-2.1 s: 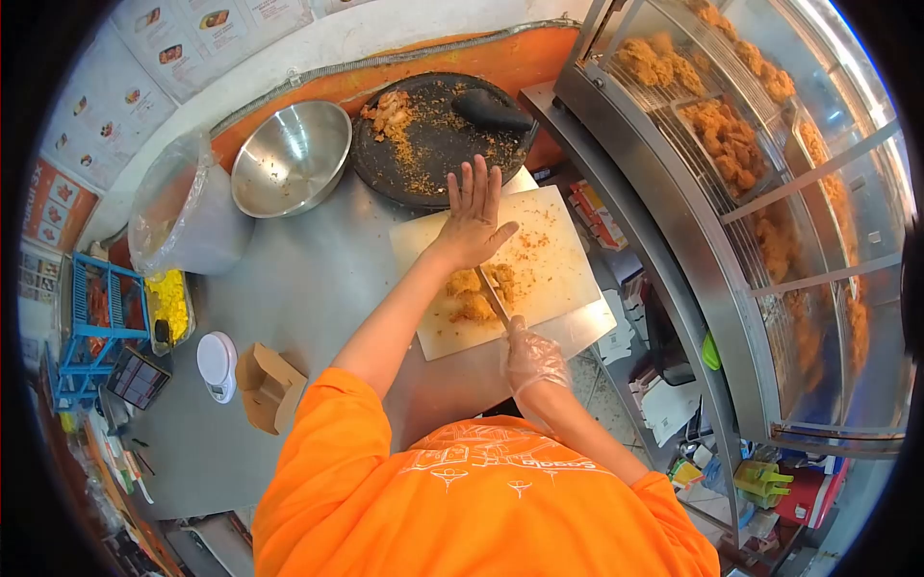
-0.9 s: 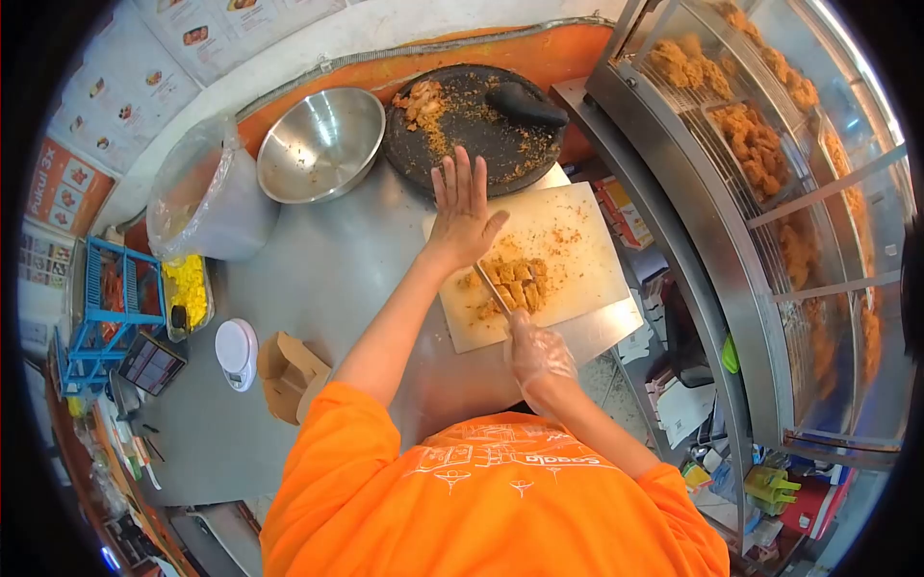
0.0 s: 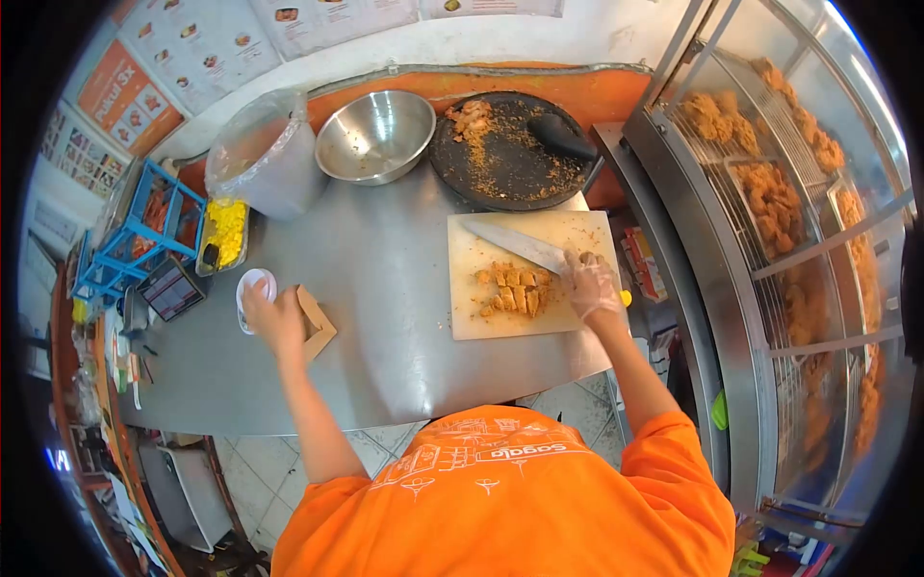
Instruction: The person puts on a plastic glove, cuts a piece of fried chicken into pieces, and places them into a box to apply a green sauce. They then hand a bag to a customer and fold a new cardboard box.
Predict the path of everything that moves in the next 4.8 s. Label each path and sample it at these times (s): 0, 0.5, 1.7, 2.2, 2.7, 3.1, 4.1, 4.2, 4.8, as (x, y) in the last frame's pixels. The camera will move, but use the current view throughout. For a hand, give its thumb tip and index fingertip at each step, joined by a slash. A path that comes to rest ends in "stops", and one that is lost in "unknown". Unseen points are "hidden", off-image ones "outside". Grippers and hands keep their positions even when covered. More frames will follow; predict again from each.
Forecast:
cut fried chicken pieces: (515, 290) (508, 287) (413, 339) (390, 322) hidden hidden hidden hidden hidden
small brown paper box: (305, 323) (388, 337) (414, 339) (389, 322) (292, 338) (212, 349) stops
green plastic sauce container: hidden hidden hidden hidden (735, 573) (735, 573) (728, 561) (724, 561) outside
lime green measuring scoop: hidden hidden hidden hidden (746, 571) (746, 571) (746, 571) (739, 574) outside
left hand: (287, 288)/(257, 277) (358, 349)/(358, 331) (376, 359)/(362, 315) (356, 328)/(356, 312) (409, 297)/(404, 276) (601, 476)/(594, 462) (586, 490)/(578, 480) (588, 495)/(581, 485) outside/(720, 572)
right hand: (565, 272)/(571, 250) (496, 302)/(504, 277) (486, 269)/(484, 260) (422, 332)/(430, 324) (636, 452)/(635, 444) (678, 550)/(676, 547) (729, 569)/(724, 571) (720, 571)/(717, 572) outside

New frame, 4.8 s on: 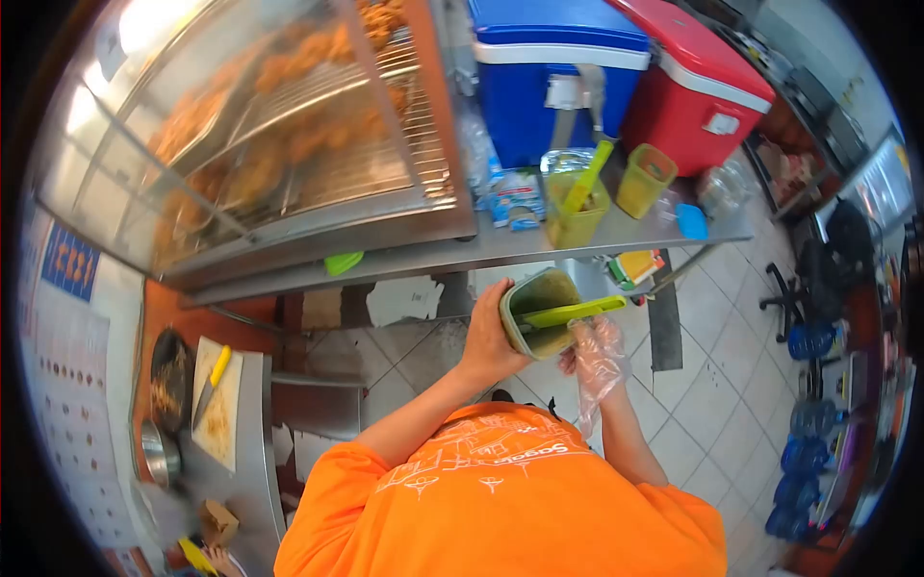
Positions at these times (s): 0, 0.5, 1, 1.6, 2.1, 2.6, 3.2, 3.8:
green plastic sauce container: (541, 313) (339, 398) (265, 502) (260, 567) outside outside outside outside
lime green measuring scoop: (570, 312) (294, 450) (227, 547) (220, 561) outside outside stops
left hand: (538, 346)/(503, 280) (354, 414)/(296, 399) (282, 508)/(243, 517) (272, 566)/outside unknown
right hand: (574, 319)/(570, 315) (347, 439)/(323, 432) (270, 526)/(256, 529) (214, 536)/(217, 530) (213, 557)/(220, 557) outside outside outside

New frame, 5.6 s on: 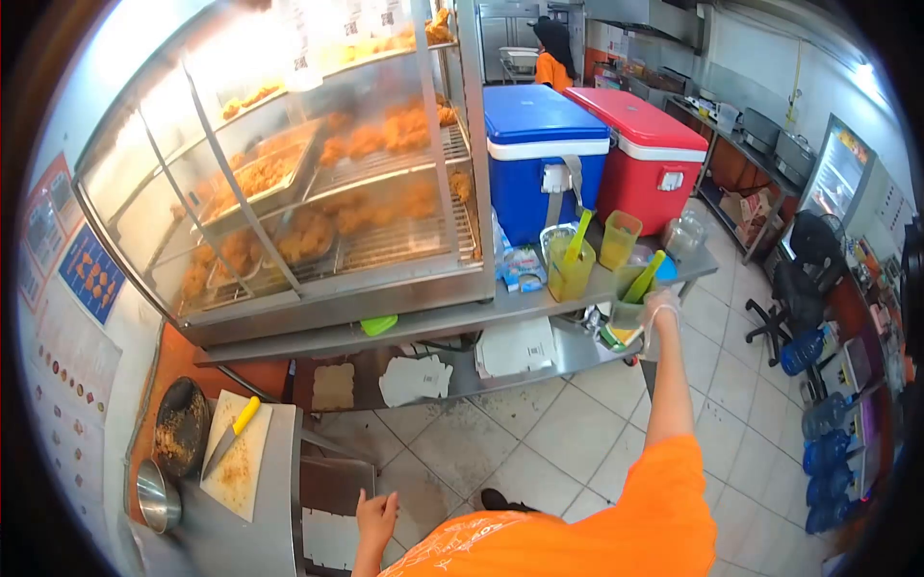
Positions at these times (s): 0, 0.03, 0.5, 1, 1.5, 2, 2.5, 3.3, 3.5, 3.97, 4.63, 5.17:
green plastic sauce container: (632, 296) (634, 288) (599, 249) stops
lime green measuring scoop: (644, 278) (647, 271) hidden hidden hidden hidden hidden (614, 237) stops
left hand: (396, 500)/(392, 507) (396, 501)/(393, 507) (399, 512)/(389, 496) outside unknown
right hand: (639, 305)/(647, 299) (640, 298)/(648, 294) (603, 277)/(601, 271) (377, 561)/(379, 559) outside outside outside outside outside (548, 525)/(551, 519) (467, 437)/(475, 431) (462, 371)/(465, 364)

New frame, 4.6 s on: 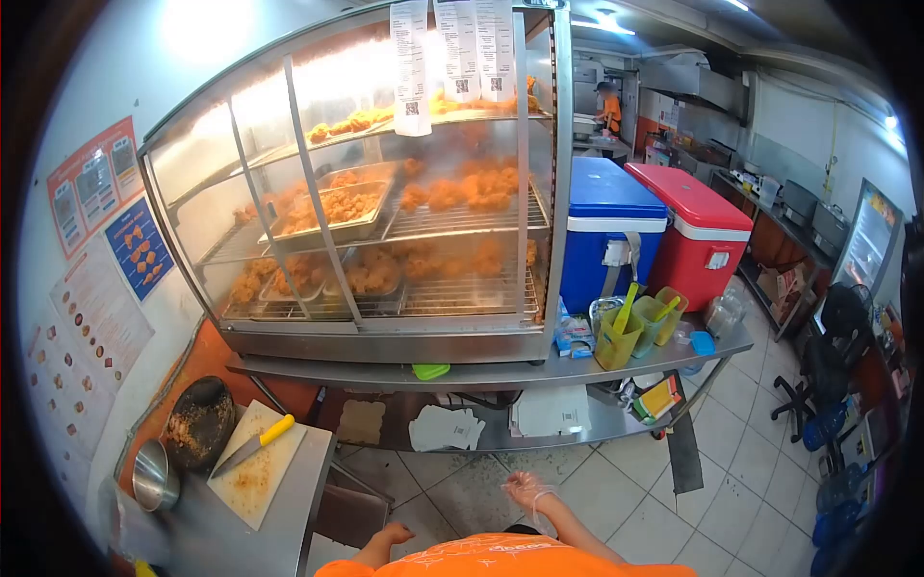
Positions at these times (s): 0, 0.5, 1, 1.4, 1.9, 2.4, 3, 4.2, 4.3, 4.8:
left hand: (417, 534)/(410, 534) (451, 520)/(444, 518) (431, 529)/(424, 526) (430, 534)/(420, 536) (434, 530)/(425, 532) (444, 544)/(435, 550) outside outside outside (487, 565)/(487, 563)
right hand: (503, 488)/(510, 482) (511, 425)/(513, 419) (493, 444)/(495, 439) (485, 449)/(488, 442) (488, 446)/(482, 439) (497, 466)/(505, 464) (615, 509)/(616, 507) (624, 534)/(624, 533) (622, 535)/(623, 533) (556, 484)/(559, 484)

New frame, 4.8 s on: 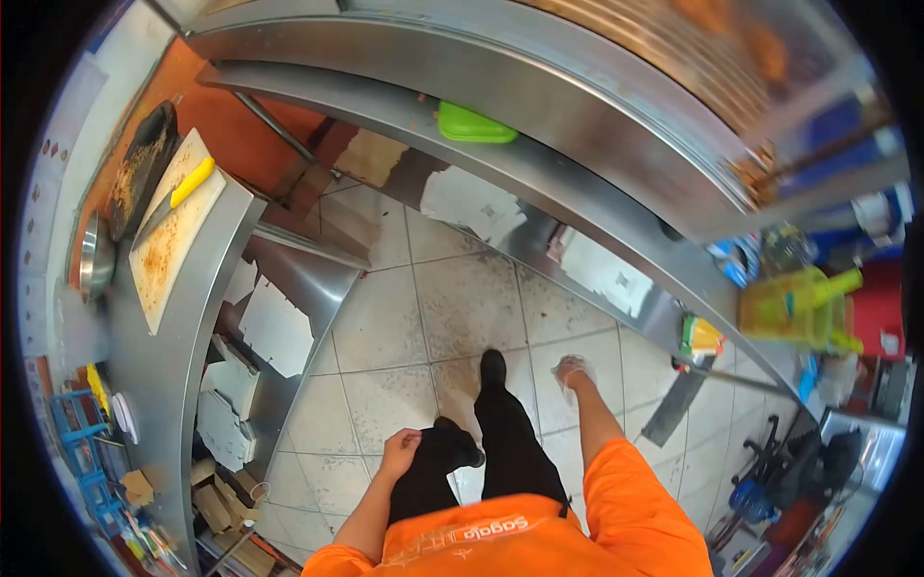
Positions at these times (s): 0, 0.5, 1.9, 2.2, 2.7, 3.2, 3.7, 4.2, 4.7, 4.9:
red and white foldable cardboard box: (276, 326) (276, 326) (262, 341) (247, 349) (356, 389) (363, 345) (336, 433) (318, 358) (274, 394) (238, 480)
left hand: (418, 439)/(420, 435) (464, 392)/(464, 389) (264, 361)/(260, 358) (252, 373)/(246, 369) (396, 442)/(399, 424) (259, 390)/(216, 370) (181, 472)/(178, 410) (235, 417)/(194, 390) (189, 546)/(204, 444) outside/(106, 514)
right hand: (558, 370)/(561, 368) (579, 280)/(590, 255) (466, 216)/(480, 197) (467, 217)/(478, 194) (331, 329)/(346, 321) (424, 374)/(414, 327) (530, 534)/(506, 396) (308, 453)/(492, 311) (283, 544)/(276, 507) (317, 556)/(282, 522)

